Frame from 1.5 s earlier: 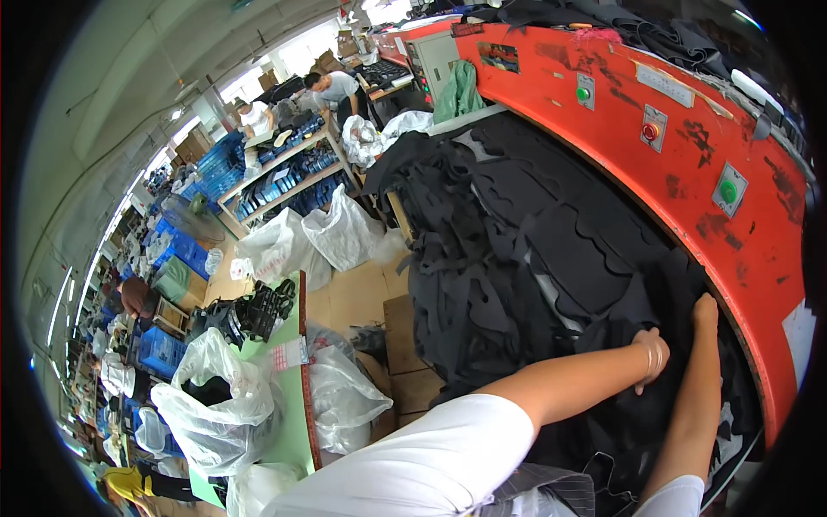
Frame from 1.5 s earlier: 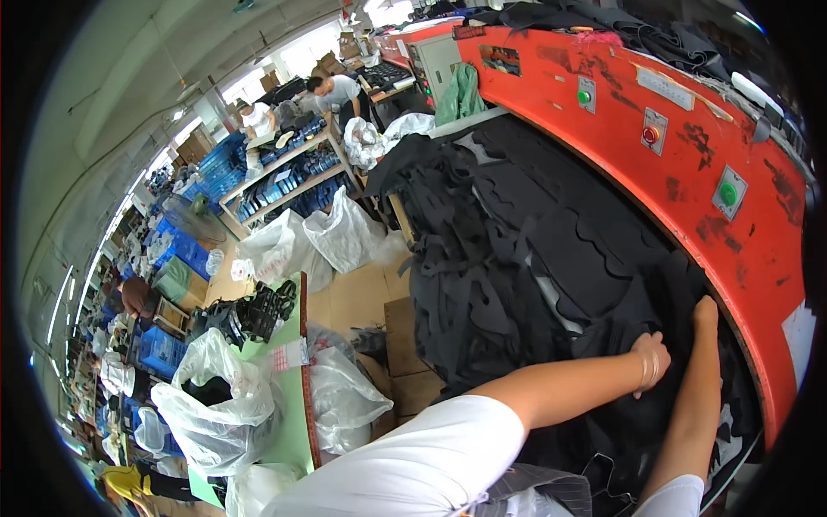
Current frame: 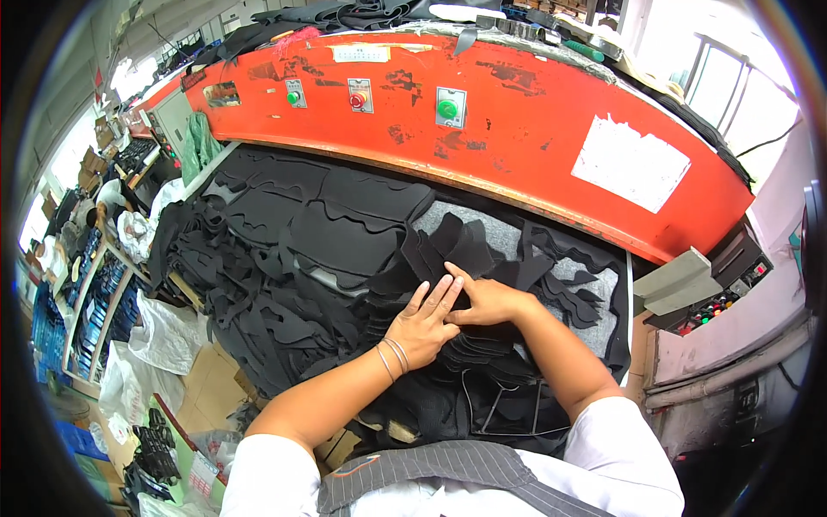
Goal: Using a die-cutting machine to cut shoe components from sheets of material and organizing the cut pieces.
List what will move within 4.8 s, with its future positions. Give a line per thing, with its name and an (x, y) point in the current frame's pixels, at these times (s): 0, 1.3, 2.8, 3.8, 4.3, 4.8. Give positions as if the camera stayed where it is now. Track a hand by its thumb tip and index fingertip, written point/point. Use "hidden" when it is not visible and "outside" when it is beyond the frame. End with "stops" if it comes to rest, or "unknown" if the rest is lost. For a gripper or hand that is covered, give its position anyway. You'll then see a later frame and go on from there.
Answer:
stack of black cut fabric pieces: (433, 284) (306, 353) outside hidden hidden hidden
small stack of black cut fabric pieces: (468, 252) (483, 241) hidden hidden hidden hidden
stack of black wavy-edged fabric pieces: (342, 239) (342, 239) (342, 239) (342, 239) (366, 247) (372, 250)
left hand: (445, 336)/(446, 332) (291, 370)/(274, 350) outside (247, 267)/(248, 261) (361, 237)/(370, 227) (373, 255)/(377, 234)
right hand: (452, 321)/(453, 262) (483, 243)/(495, 234) (216, 446)/(217, 441) (461, 262)/(473, 249) (477, 260)/(486, 252) (481, 276)/(494, 264)

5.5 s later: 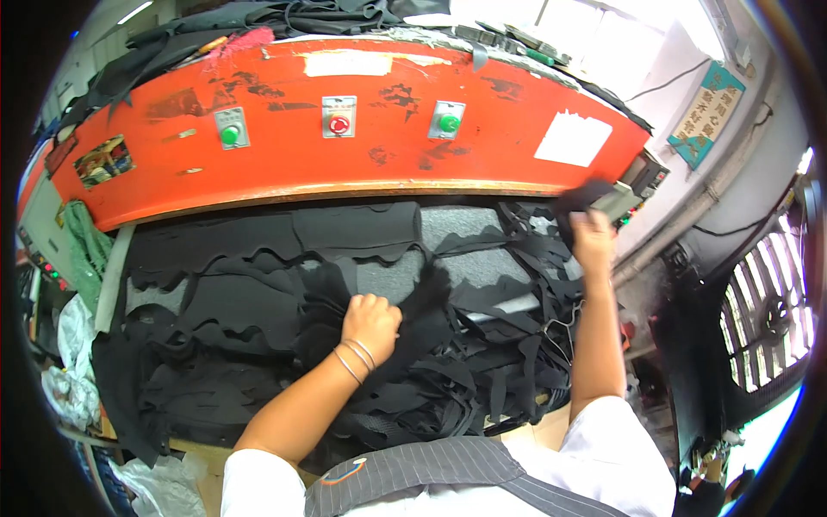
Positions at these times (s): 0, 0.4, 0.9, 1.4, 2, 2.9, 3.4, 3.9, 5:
stack of black wavy-edged fabric pieces: (368, 321) (383, 333) (398, 356) (402, 356) (408, 353) (153, 469) (138, 441) (140, 438) outside
stack of black wavy-edged fabric pieces: (358, 227) (358, 227) (350, 228) (352, 226) (355, 217) (344, 202) (122, 346) (139, 369) outside
left hand: (394, 332)/(388, 323) (386, 342)/(386, 339) (408, 381)/(405, 383) (408, 385)/(406, 385) (411, 376)/(409, 378) (147, 472)/(146, 460) (139, 447)/(141, 434) (143, 441)/(145, 425) outside
right hand: (574, 222)/(577, 216) (392, 250)/(392, 247) (384, 197)/(391, 193) (388, 187)/(392, 184) (392, 190)/(391, 186) (364, 175)/(364, 160) (90, 303)/(99, 306) (119, 367)/(123, 354) outside

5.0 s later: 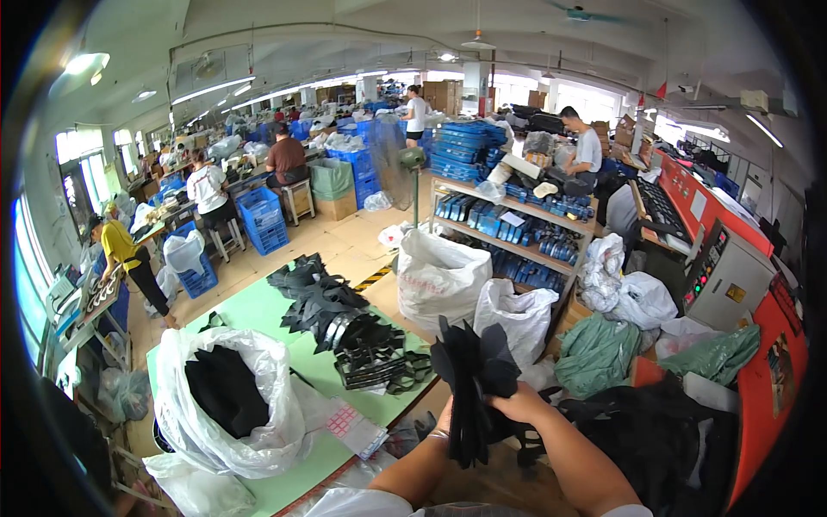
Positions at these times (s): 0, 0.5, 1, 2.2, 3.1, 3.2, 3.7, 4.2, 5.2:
stack of black wavy-edged fabric pieces: (463, 392) (246, 370) (231, 399) hidden hidden hidden hidden hidden hidden
stack of black wavy-edged fabric pieces: (494, 368) (286, 345) hidden hidden hidden hidden hidden hidden hidden
stack of black cut fabric pieces: (718, 449) (718, 449) (718, 449) (718, 449) (718, 449) (718, 449) (705, 466) (704, 458) (704, 458)
left hand: (457, 395)/(481, 394) (252, 374)/(268, 374) (240, 417)/(199, 403) (435, 277)/(432, 266) (702, 455)/(704, 454) (705, 461)/(706, 461) (697, 480)/(706, 475) (691, 487)/(701, 479) (710, 464)/(706, 466)
right hand: (483, 399)/(485, 385) (286, 379)/(286, 373) (281, 382)/(293, 356) (687, 505)/(684, 510) unknown

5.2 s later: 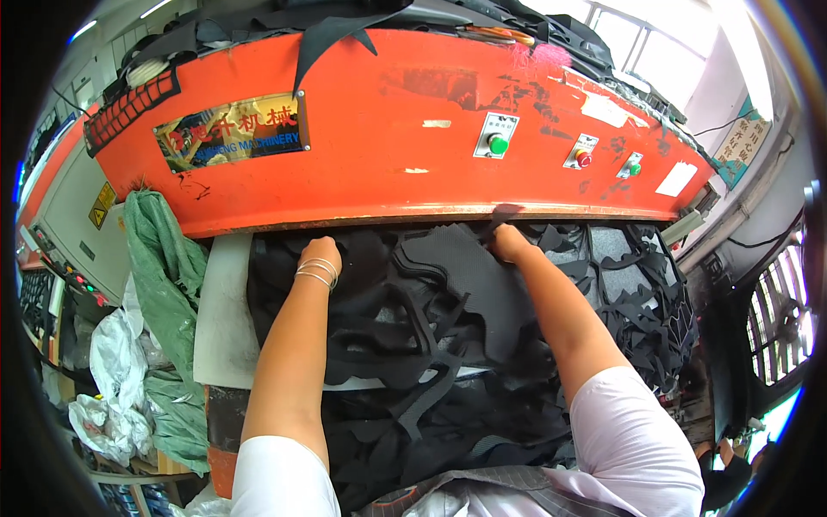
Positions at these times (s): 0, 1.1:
stack of black cut fabric pieces: (317, 265) (299, 286)
left hand: (328, 250)/(328, 253) (341, 296)/(313, 281)

